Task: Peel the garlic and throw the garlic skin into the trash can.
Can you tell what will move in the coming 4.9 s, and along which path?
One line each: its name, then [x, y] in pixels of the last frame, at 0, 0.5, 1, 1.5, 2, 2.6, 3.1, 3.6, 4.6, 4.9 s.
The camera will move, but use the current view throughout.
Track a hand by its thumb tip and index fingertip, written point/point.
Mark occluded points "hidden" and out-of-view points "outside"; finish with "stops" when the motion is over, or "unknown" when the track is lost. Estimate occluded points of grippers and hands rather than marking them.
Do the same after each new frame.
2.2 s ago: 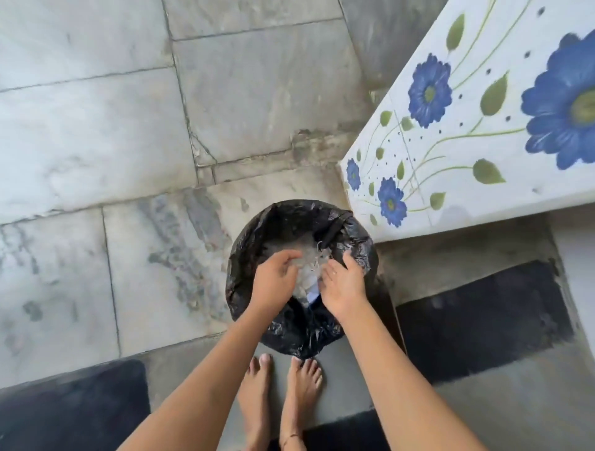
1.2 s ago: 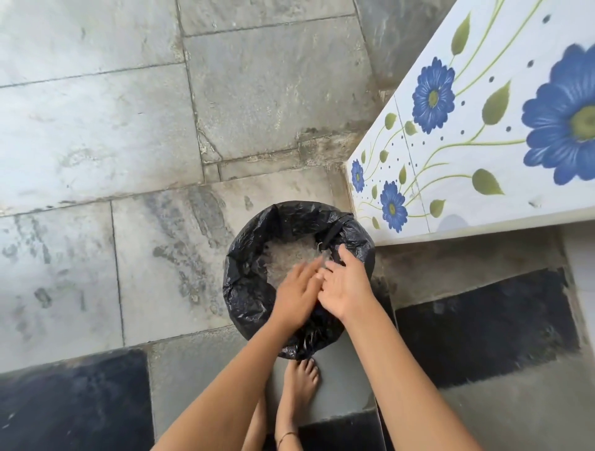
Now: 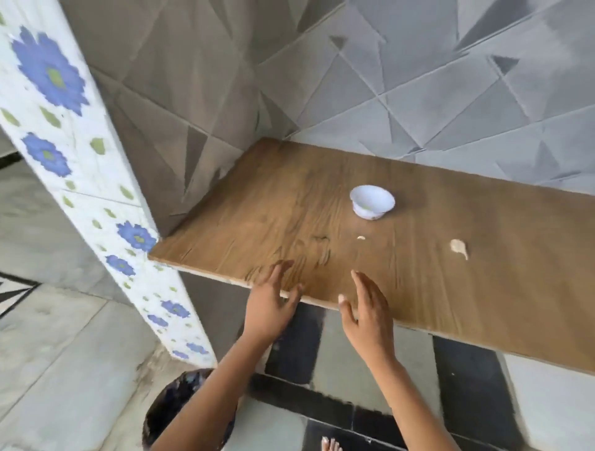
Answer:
single garlic clove: hidden hidden hidden hidden hidden hidden [421, 246] [401, 266] [401, 272] [417, 267]
left hand: [301, 284]/[295, 265] [361, 235]/[361, 230] [368, 193]/[370, 196] [416, 208]/[421, 210] [455, 250]/[462, 242] [460, 239]/[461, 239] [421, 250]/[425, 244] [400, 270]/[405, 265] [405, 274]/[403, 271] [415, 266]/[415, 263]
right hand: [342, 294]/[350, 278] [412, 253]/[419, 239] [417, 251]/[416, 250] [446, 254]/[445, 250] [481, 259]/[483, 247] [468, 244]/[463, 241] [455, 243]/[451, 239] [416, 273]/[418, 262] [417, 274]/[417, 265] [420, 269]/[415, 259]

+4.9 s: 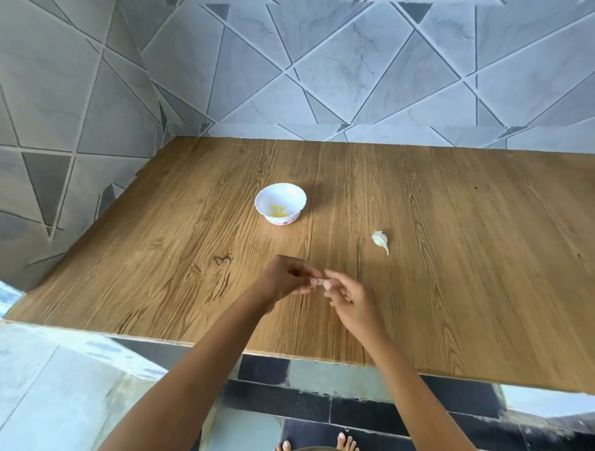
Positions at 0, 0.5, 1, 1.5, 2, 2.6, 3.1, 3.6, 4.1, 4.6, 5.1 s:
single garlic clove: [321, 283] [319, 276] [318, 273] [316, 269] [313, 272] [313, 281] [315, 277] [317, 274] [317, 272] [314, 274] [311, 277]
left hand: [317, 284]/[319, 279] [318, 276]/[320, 282] [316, 274]/[310, 272] [310, 267]/[313, 265] [303, 270]/[306, 266] [306, 279]/[307, 280] [291, 270]/[299, 275] [312, 278]/[314, 272] [314, 275]/[316, 270] [309, 273]/[310, 270] [308, 277]/[311, 271]
right hand: [324, 285]/[321, 272] [318, 269]/[318, 286] [317, 270]/[308, 283] [318, 267]/[316, 266] [316, 275]/[314, 275] [312, 281]/[308, 279] [317, 279]/[316, 271] [316, 278]/[316, 271] [316, 275]/[317, 273] [317, 274]/[313, 272] [313, 279]/[311, 279]

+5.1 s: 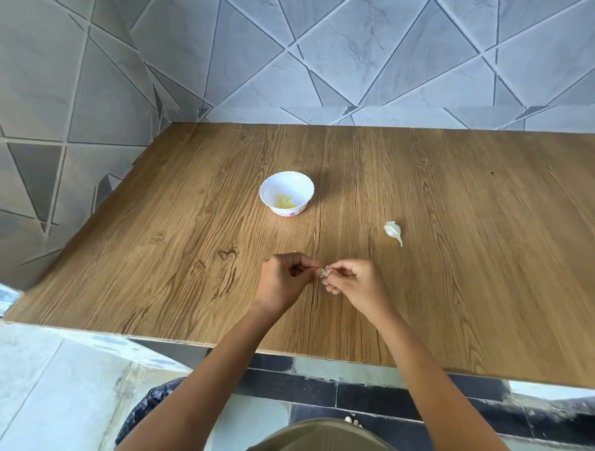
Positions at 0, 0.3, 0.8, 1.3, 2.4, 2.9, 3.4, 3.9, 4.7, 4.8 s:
single garlic clove: [323, 272] [321, 269] [319, 272] [317, 269] [325, 276] [324, 275] [310, 263] [314, 264] [318, 272] [318, 273]
left hand: [319, 273]/[322, 267] [316, 271]/[319, 265] [316, 273]/[316, 266] [312, 269]/[315, 261] [320, 277]/[321, 274] [318, 274]/[327, 267] [306, 266]/[309, 256] [311, 266]/[311, 258] [314, 270]/[315, 268] [312, 270]/[314, 267]

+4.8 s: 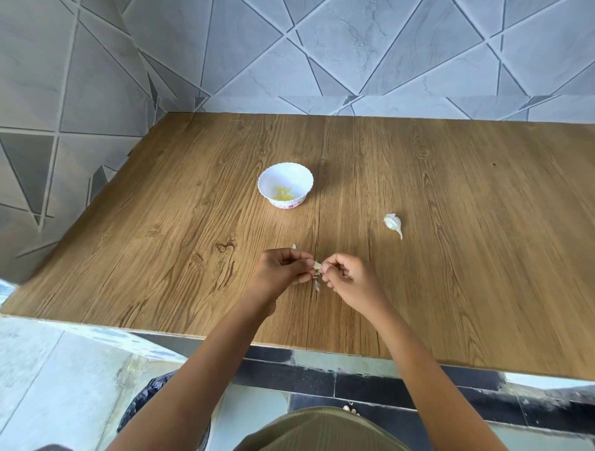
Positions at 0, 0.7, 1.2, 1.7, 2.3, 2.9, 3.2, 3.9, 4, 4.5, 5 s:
single garlic clove: [317, 266] [316, 259] [316, 261] [319, 266] [318, 265] [314, 262] [315, 262] [323, 260] [324, 261] [328, 257] [326, 256]
left hand: [311, 263]/[313, 260] [311, 260]/[315, 252] [313, 262]/[314, 255] [316, 262]/[322, 255] [312, 258]/[320, 256] [304, 260]/[314, 257] [309, 260]/[314, 257] [321, 264]/[322, 256] [319, 261]/[322, 256] [322, 258]/[322, 256] [304, 247]/[315, 258]
right hand: [323, 266]/[319, 272] [336, 261]/[334, 271] [318, 264]/[316, 261] [320, 268]/[319, 269] [333, 260]/[336, 277] [334, 265]/[326, 251] [316, 265]/[315, 262] [325, 261]/[323, 263] [326, 261]/[324, 263] [328, 257]/[325, 260] [327, 255]/[325, 260]

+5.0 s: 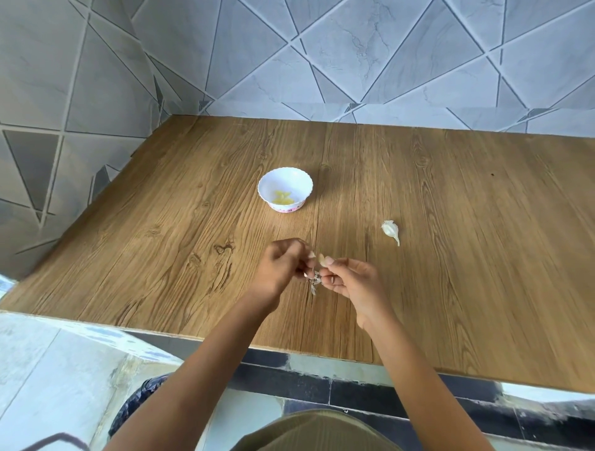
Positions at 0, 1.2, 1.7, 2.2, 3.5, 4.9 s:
single garlic clove: [323, 260] [326, 262] [328, 264] [308, 254] [272, 235] [272, 235]
papery garlic skin pieces: [315, 282] [315, 282] [315, 282] [315, 282] [315, 282] [359, 279]
left hand: [301, 251]/[311, 262] [311, 248]/[311, 257] [302, 267]/[317, 256] [302, 252]/[303, 249] [269, 289]/[288, 270] [365, 263]/[377, 267]
right hand: [324, 260]/[321, 264] [329, 257]/[327, 262] [332, 259]/[329, 265] [335, 259]/[326, 260] [361, 267]/[355, 255] [365, 259]/[364, 258]

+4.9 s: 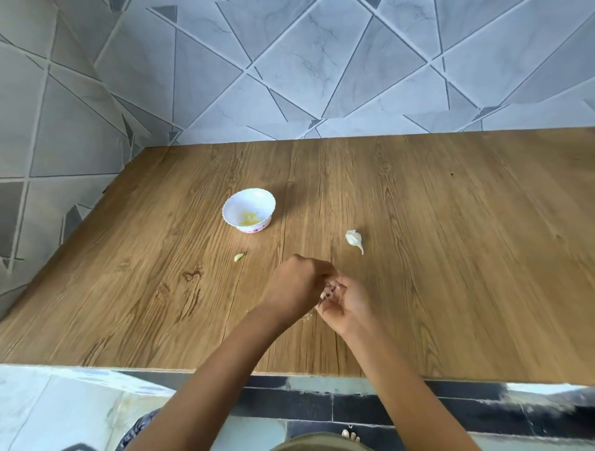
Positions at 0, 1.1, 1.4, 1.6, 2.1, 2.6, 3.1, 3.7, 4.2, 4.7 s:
papery garlic skin pieces: [328, 291] [342, 291] [346, 294] [345, 293] [340, 291] [320, 278] [315, 284] [327, 290] [337, 295] [338, 296]
left hand: [321, 277]/[336, 278] [269, 289]/[285, 277] [287, 303]/[309, 292] [306, 335]/[317, 320] [294, 287]/[302, 284] [293, 251]/[303, 249] [297, 266]/[314, 267] [269, 286]/[287, 282] [267, 290]/[289, 276] [298, 341]/[308, 341]
right hand: [326, 272]/[323, 271] [340, 271]/[322, 264] [345, 273]/[328, 267] [344, 273]/[326, 267] [339, 270]/[320, 266] [317, 259]/[301, 256] [312, 266]/[301, 261] [323, 271]/[306, 265] [335, 274]/[316, 268] [339, 276]/[320, 271]

